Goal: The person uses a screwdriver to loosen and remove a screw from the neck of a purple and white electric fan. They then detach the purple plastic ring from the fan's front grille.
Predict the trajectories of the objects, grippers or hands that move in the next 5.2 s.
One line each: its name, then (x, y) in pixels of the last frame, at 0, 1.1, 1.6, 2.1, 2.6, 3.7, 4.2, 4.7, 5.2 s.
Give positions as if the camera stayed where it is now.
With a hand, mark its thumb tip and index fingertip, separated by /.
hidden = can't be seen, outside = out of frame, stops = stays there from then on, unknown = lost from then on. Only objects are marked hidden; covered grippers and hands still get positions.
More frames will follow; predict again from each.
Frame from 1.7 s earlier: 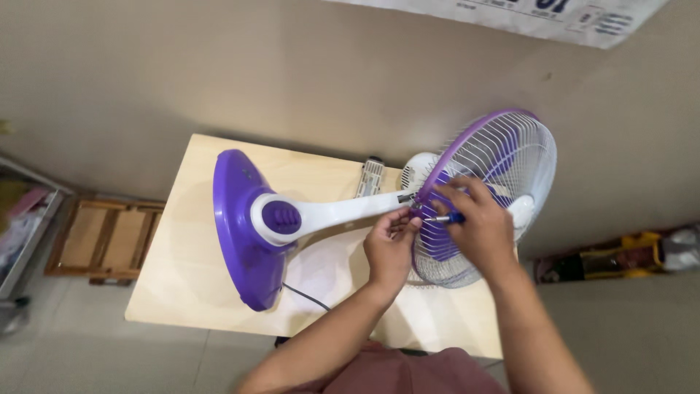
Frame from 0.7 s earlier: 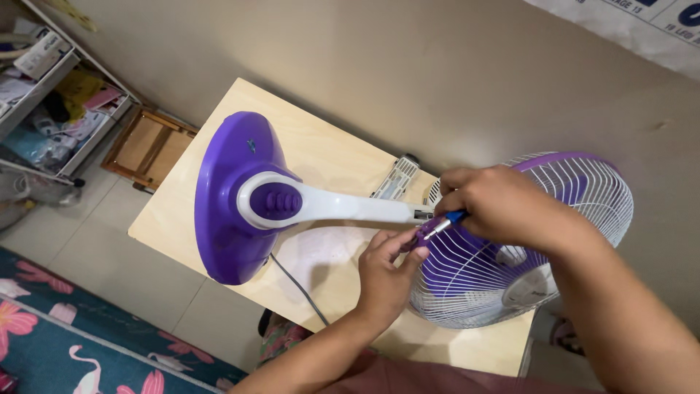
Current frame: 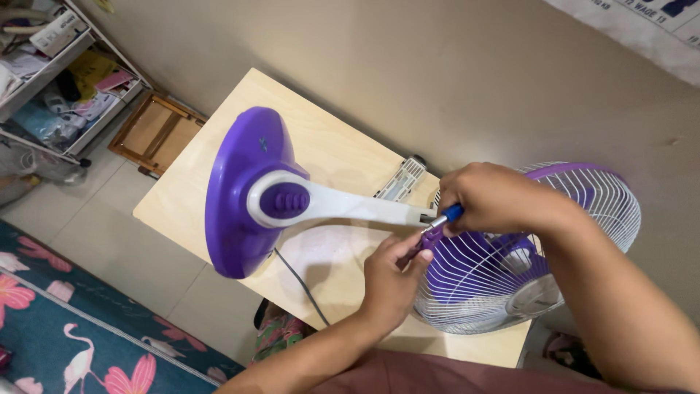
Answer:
left hand: (430, 255)/(424, 232) (423, 241)/(419, 237) (421, 241)/(415, 243) (422, 241)/(416, 232) (424, 242)/(416, 231) (422, 240)/(419, 239) (421, 246)/(420, 242) stops
right hand: (443, 236)/(441, 218) (441, 234)/(437, 219) (440, 233)/(435, 219) (443, 234)/(437, 217) (440, 233)/(439, 215) (446, 231)/(436, 216) (466, 223)/(453, 206) (458, 222)/(435, 207) (464, 223)/(444, 209)

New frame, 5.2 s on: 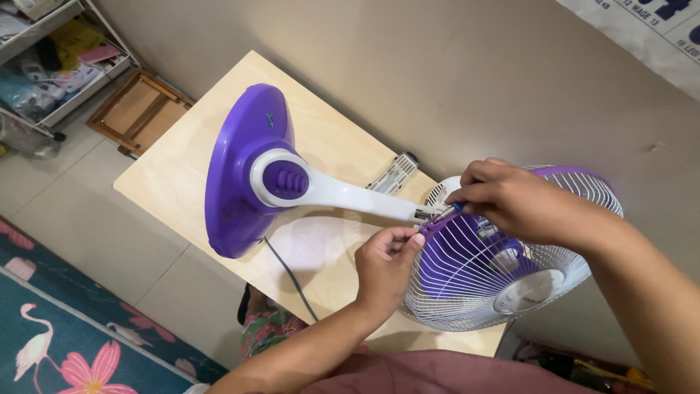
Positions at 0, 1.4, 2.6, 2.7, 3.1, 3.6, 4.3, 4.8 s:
blue-handled screwdriver: (455, 208) (453, 213) (465, 225) (464, 226) (469, 223) (473, 215) (494, 270) (427, 281)
purple plastic grille ring: (542, 172) (573, 175) (515, 180) (519, 182) (526, 187) (525, 177) (509, 181) (507, 180)
left hand: (421, 236)/(418, 234) (426, 235)/(421, 232) (415, 251)/(402, 250) (414, 253)/(403, 249) (412, 252)/(398, 250) (424, 237)/(417, 217) (439, 235)/(437, 214) (430, 244)/(433, 227)
right hand: (468, 214)/(448, 199) (454, 212)/(453, 201) (477, 233)/(464, 202) (478, 234)/(465, 202) (480, 229)/(471, 203) (483, 219)/(470, 191) (470, 248)/(491, 265) (414, 259)/(432, 272)

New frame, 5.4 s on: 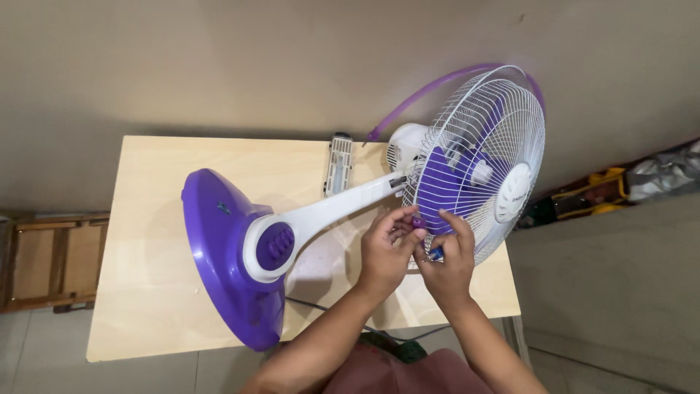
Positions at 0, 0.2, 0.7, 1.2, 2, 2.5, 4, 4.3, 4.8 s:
blue-handled screwdriver: (435, 254) (438, 262) (445, 261) (595, 182) (626, 78) (593, 119) (669, 172) (655, 196) (604, 177)
purple plastic grille ring: (451, 77) (449, 83) (560, 144) (605, 130) (636, 34) (531, 292) (575, 147) (572, 165) (557, 191)
left hand: (422, 232)/(415, 209) (423, 233)/(418, 221) (420, 226)/(411, 208) (453, 229)/(452, 211) (479, 224)/(474, 203) (506, 218)/(495, 193) (445, 160)/(442, 171) (440, 158)/(419, 165) (490, 143)/(386, 108)
right hand: (416, 241)/(435, 246) (419, 240)/(436, 253) (420, 241)/(439, 256) (574, 162)/(585, 166) (614, 67)/(625, 73) (582, 117)/(579, 109) (626, 168)/(643, 183) (623, 192)/(631, 207) (568, 175)/(582, 190)

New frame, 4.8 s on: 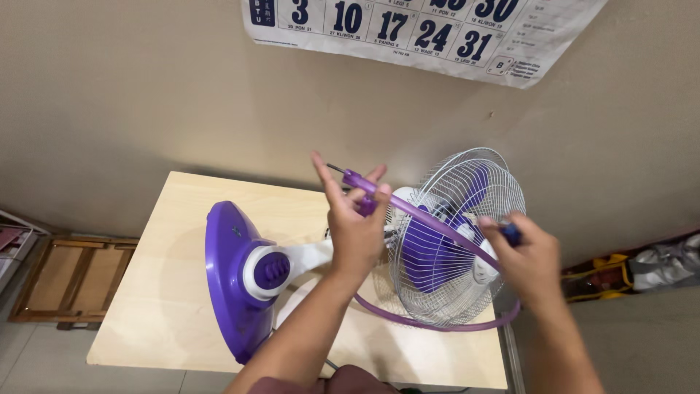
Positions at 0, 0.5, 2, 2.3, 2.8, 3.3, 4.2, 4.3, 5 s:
blue-handled screwdriver: (510, 232) (420, 192) (439, 198) (429, 207) (426, 222) (425, 230) stops
purple plastic grille ring: (454, 235) (430, 321) (575, 198) (591, 243) (588, 272) (585, 280) (433, 318) stops
left hand: (386, 188)/(313, 157) (400, 209)/(350, 166) (375, 202)/(380, 189) (384, 211)/(390, 200) (396, 230)/(391, 205) (393, 235)/(391, 216) (395, 235)/(390, 218) stops
right hand: (479, 227)/(495, 243) (397, 194)/(397, 184) (447, 204)/(444, 185) (451, 216)/(437, 197) (444, 236)/(432, 217) (434, 242)/(438, 224) (437, 238)/(436, 224) (441, 237)/(439, 227) (428, 245)/(436, 227)

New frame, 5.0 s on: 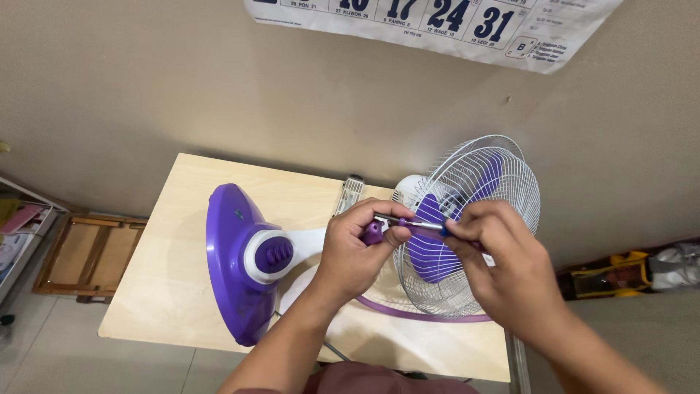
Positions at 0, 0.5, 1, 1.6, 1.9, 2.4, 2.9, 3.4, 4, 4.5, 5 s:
blue-handled screwdriver: (442, 228) (448, 231) (450, 232) (444, 233) (447, 226) (443, 225) (439, 224) (431, 212) stops
left hand: (413, 231)/(410, 213) (414, 232)/(412, 217) (415, 235)/(412, 220) (414, 232)/(413, 216) (411, 227)/(413, 206) (414, 232)/(416, 196) (406, 227)/(400, 178) (398, 212)/(387, 175) (399, 206)/(387, 170) (400, 205)/(384, 165) (395, 205)/(378, 164)
right hand: (446, 240)/(455, 222) (447, 246)/(459, 227) (459, 243)/(454, 212) (457, 237)/(454, 218) (447, 241)/(446, 208) (454, 226)/(449, 213) (441, 237)/(443, 215) (443, 216)/(438, 201) (434, 219)/(443, 207) (439, 211)/(441, 201) (431, 219)/(435, 203)

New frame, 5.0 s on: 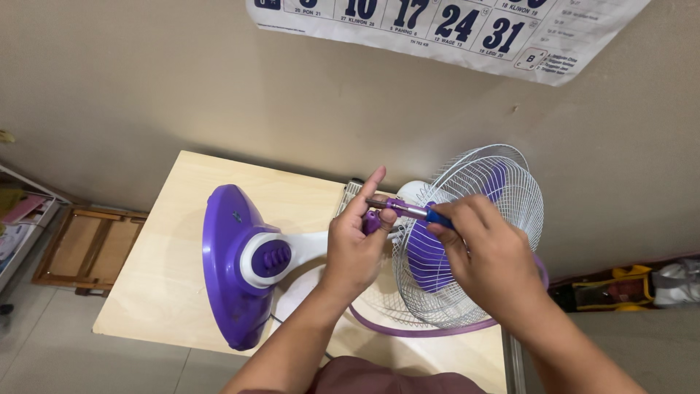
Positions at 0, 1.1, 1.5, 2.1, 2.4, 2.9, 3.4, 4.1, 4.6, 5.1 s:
blue-handled screwdriver: (433, 216) (430, 216) (434, 214) (431, 219) (433, 229) (424, 214) (423, 223) (436, 223) (437, 233) (451, 244)
purple plastic grille ring: (440, 332) (439, 329) (438, 329) (437, 338) (437, 339) (437, 337) (571, 324) (439, 339) (446, 345) (596, 324)
left hand: (398, 211)/(381, 168) (400, 214)/(380, 172) (398, 213)/(378, 172) (397, 212)/(379, 172) (396, 214)/(382, 173) (387, 207)/(371, 192) (383, 209)/(375, 195) (395, 217)/(374, 204) (393, 220)/(379, 204) (377, 214)/(374, 198)
right hand: (433, 226)/(438, 210) (441, 216)/(435, 202) (434, 224)/(436, 202) (433, 229)/(435, 202) (426, 241)/(432, 219) (430, 224)/(428, 203) (416, 233)/(427, 204) (433, 231)/(439, 217) (445, 244)/(446, 226) (437, 257)/(426, 234)

